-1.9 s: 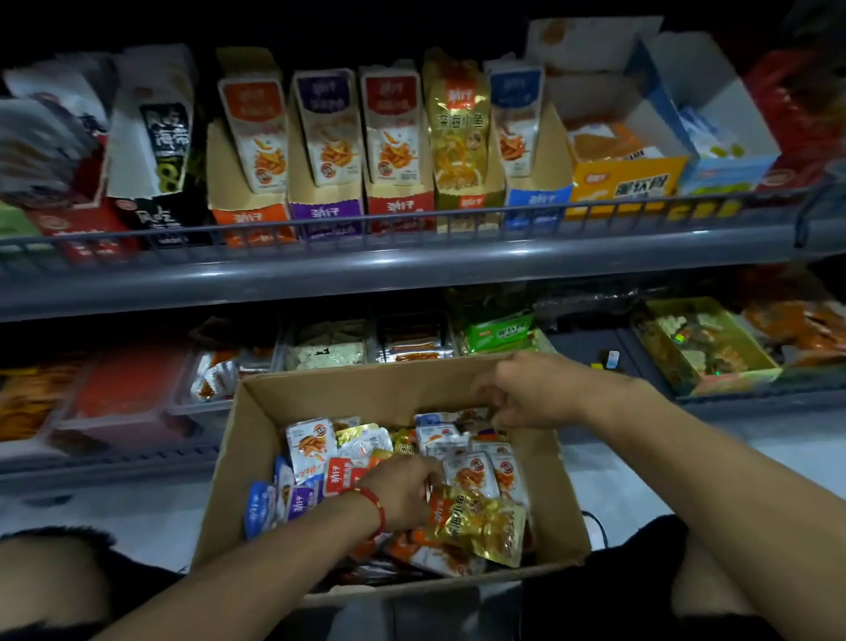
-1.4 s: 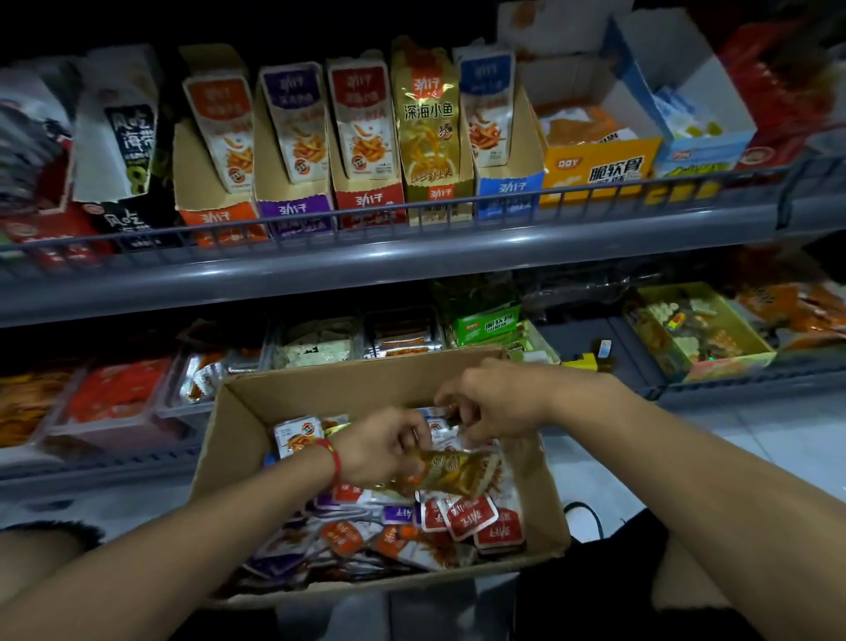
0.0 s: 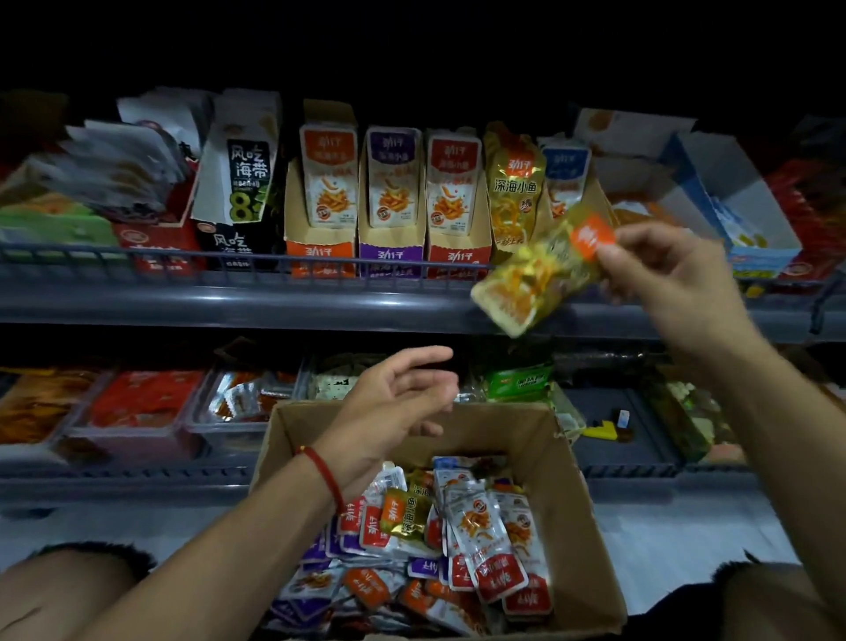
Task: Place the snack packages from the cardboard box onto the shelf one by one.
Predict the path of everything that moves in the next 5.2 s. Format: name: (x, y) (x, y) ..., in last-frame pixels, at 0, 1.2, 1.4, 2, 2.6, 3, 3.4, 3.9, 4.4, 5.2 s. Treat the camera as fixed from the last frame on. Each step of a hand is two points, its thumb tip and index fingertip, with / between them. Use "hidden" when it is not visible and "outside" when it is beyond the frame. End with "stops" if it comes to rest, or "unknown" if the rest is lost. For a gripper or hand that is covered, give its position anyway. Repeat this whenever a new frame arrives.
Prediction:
gold snack packet: (542, 275) (513, 203) (514, 200) (518, 200) (518, 200) (518, 200) (518, 200) (518, 200) (518, 200) hidden
gold snack packet: (407, 515) (407, 515) (407, 515) (407, 515) (410, 511) (446, 443) (466, 389) (461, 370) (504, 332) (521, 204)
left hand: (456, 390)/(452, 355) (429, 386)/(434, 355) (431, 391)/(436, 361) (415, 459)/(425, 443) (403, 500)/(411, 471) (442, 402)/(434, 391) (448, 418)/(441, 394) (404, 355)/(442, 379) (439, 365)/(437, 375) (405, 368)/(404, 340)
right hand: (602, 255)/(594, 251) (533, 172)/(533, 145) (537, 176)/(539, 136) (509, 296)/(496, 280) (479, 436)/(468, 436) (444, 444)/(459, 445) (473, 380)/(469, 381) (500, 355)/(496, 353) (552, 300)/(543, 299) (534, 183)/(535, 158)

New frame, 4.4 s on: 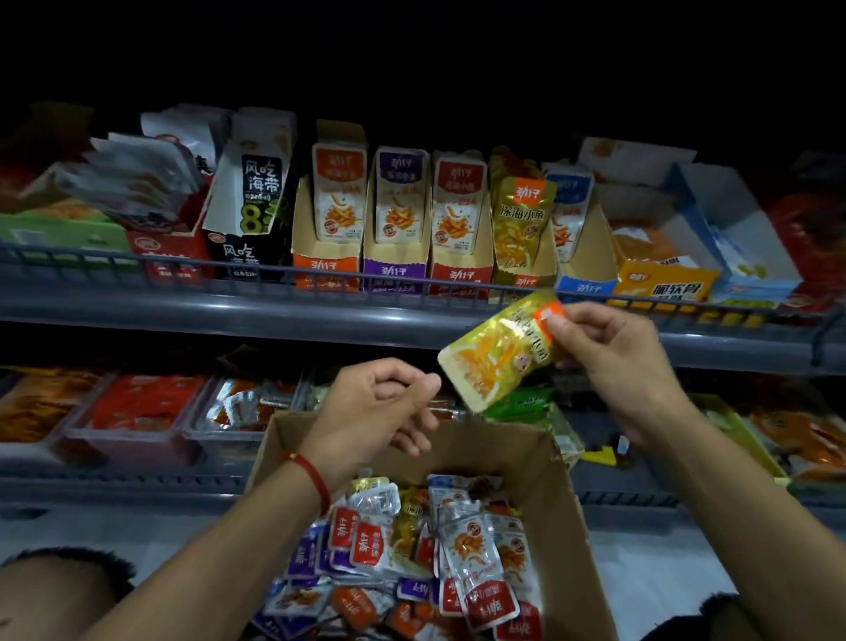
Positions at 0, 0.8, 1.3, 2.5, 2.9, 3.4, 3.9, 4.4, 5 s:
gold snack packet: (502, 350) (523, 225) stops
red and white snack packet: (476, 568) (476, 568) (476, 568) (469, 550) (461, 450) (449, 352) (485, 153) (462, 210) (458, 204)
left hand: (437, 381)/(434, 391) (403, 383)/(403, 354) (403, 391)/(400, 355) (462, 548)/(463, 515) (459, 468)/(455, 453) (407, 347)/(410, 335) (331, 296)/(341, 284) (320, 288)/(333, 277) (333, 300)/(346, 289)
right hand: (551, 320)/(542, 320) (536, 206)/(539, 182) (538, 202)/(540, 163) (505, 435)/(494, 425) (492, 417)/(495, 417) (499, 335)/(493, 345) (512, 98)/(513, 84) (455, 165)/(456, 152) (464, 159)/(460, 138)

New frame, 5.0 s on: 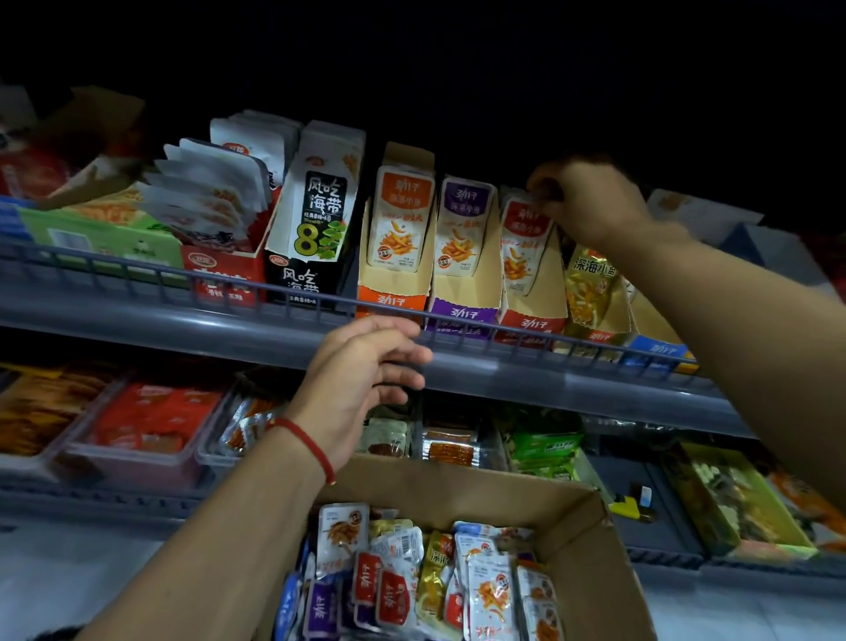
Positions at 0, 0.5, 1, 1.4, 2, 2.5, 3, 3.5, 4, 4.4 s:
red and white snack packet: (395, 583) (395, 583) (395, 583) (412, 574) (505, 478) (510, 406) (552, 214) (558, 201) (527, 250) (522, 247)
left hand: (406, 345)/(419, 333) (401, 474)/(409, 482) (374, 588)/(381, 546) (375, 540)/(389, 543) (508, 536)/(492, 492) (474, 434)/(469, 418) (443, 391)/(435, 373) (434, 387)/(432, 369) stops
right hand: (540, 202)/(536, 179) (538, 392)/(519, 378) (511, 516)/(496, 514) (510, 520)/(499, 523) (505, 479)/(498, 463) (566, 393)/(563, 403) (592, 177)/(589, 170) (607, 166)/(599, 145) (540, 220)/(541, 200) (545, 212)/(546, 191)

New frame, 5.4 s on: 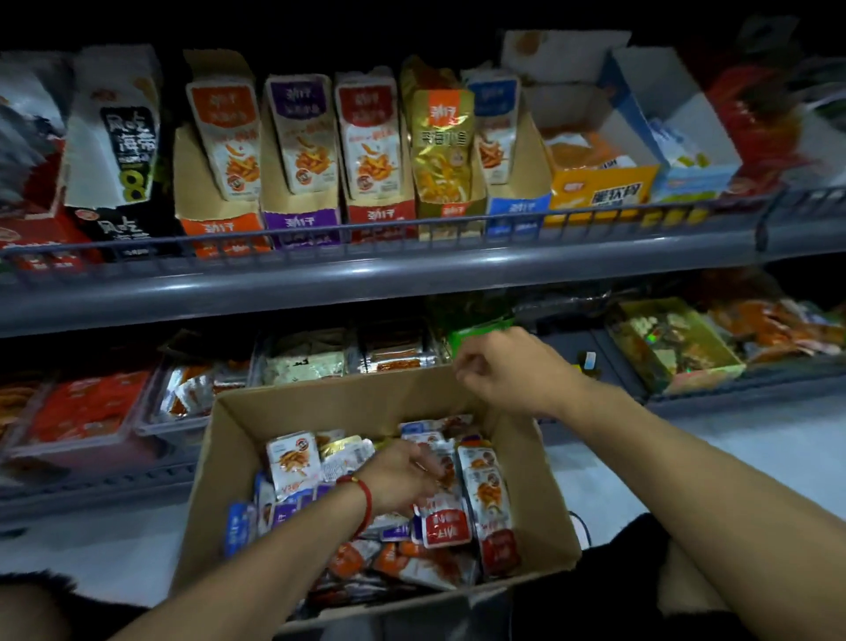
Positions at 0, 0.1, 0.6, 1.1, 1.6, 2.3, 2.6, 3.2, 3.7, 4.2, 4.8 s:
red and white snack packet: (489, 506) (489, 506) (487, 481) (404, 353) (384, 320) (374, 118) (375, 137) stops
red and white snack packet: (444, 502) (444, 502) (444, 502) (444, 502) (444, 502) (444, 502) (444, 502) (444, 502) (444, 502) (444, 502) (456, 477)
left hand: (426, 489)/(432, 490) (453, 486)/(450, 491) (469, 473)/(467, 457) (374, 381)/(378, 361) (335, 341)/(345, 352) (278, 331)/(276, 315) (279, 327)/(276, 308) (296, 329)/(292, 313) (350, 406)/(354, 395) (440, 494)/(443, 475) (449, 452)/(444, 437)
right hand: (460, 371)/(452, 371) (462, 362)/(455, 364) (479, 357)/(476, 361) (464, 315)/(454, 334) (435, 299)/(431, 309) (368, 60)/(374, 45) (369, 92)/(366, 67) (373, 80)/(378, 55) (442, 291)/(428, 280) (463, 392)/(453, 388) (478, 386)/(470, 385)

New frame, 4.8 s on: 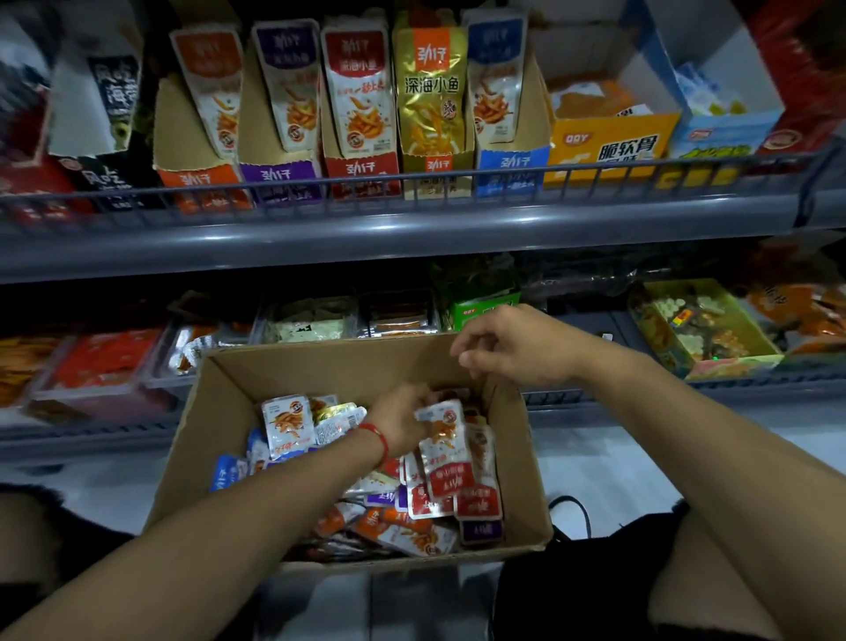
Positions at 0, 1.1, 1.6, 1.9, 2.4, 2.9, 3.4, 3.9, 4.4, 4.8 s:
red and white snack packet: (446, 449) (394, 238) (352, 38) (368, 95) (366, 92) stops
red and white snack packet: (355, 477) (355, 477) (355, 477) (355, 477) (355, 477) (355, 477) (355, 477) (335, 463) (346, 365) (374, 300)
left hand: (437, 424)/(434, 408) (308, 253)/(328, 258) (257, 239)/(252, 226) (258, 242)/(253, 225) (259, 249)/(254, 232) (306, 302)/(306, 287) (346, 475)/(360, 443) (318, 426)/(331, 431) (310, 307)/(316, 308) (354, 352)/(352, 342)
right hand: (460, 355)/(454, 354) (436, 203)/(434, 212) outside (348, 45)/(355, 34) (346, 38)/outside (352, 53)/(345, 38) (427, 362)/(416, 362) (411, 378)/(401, 375) (350, 364)/(355, 356) (357, 312)/(365, 295)

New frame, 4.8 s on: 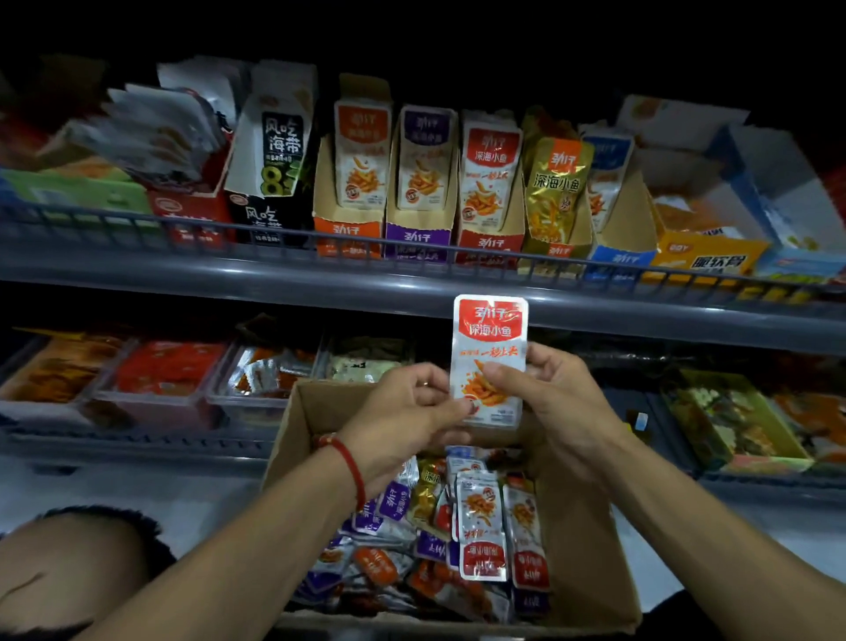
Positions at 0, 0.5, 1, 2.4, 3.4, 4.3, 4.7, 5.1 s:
red and white snack packet: (488, 361) (473, 313) (507, 148) (489, 181) stops
purple and white snack packet: hidden hidden hidden hidden (368, 503) (470, 367) (430, 280) (453, 120)
left hand: (474, 409)/(464, 397) (433, 338)/(434, 323) (404, 316)/(404, 297) (403, 347)/(405, 332) (375, 516)/(376, 472) (448, 417)/(449, 398) (396, 321)/(399, 297) (338, 274)/(337, 258)
right hand: (486, 373)/(483, 356) (513, 282)/(508, 286) (538, 106)/(539, 99) (558, 175)/(548, 144) (488, 422)/(479, 421) (483, 364)/(483, 353) (475, 261)/(466, 268) (493, 68)/(491, 71)

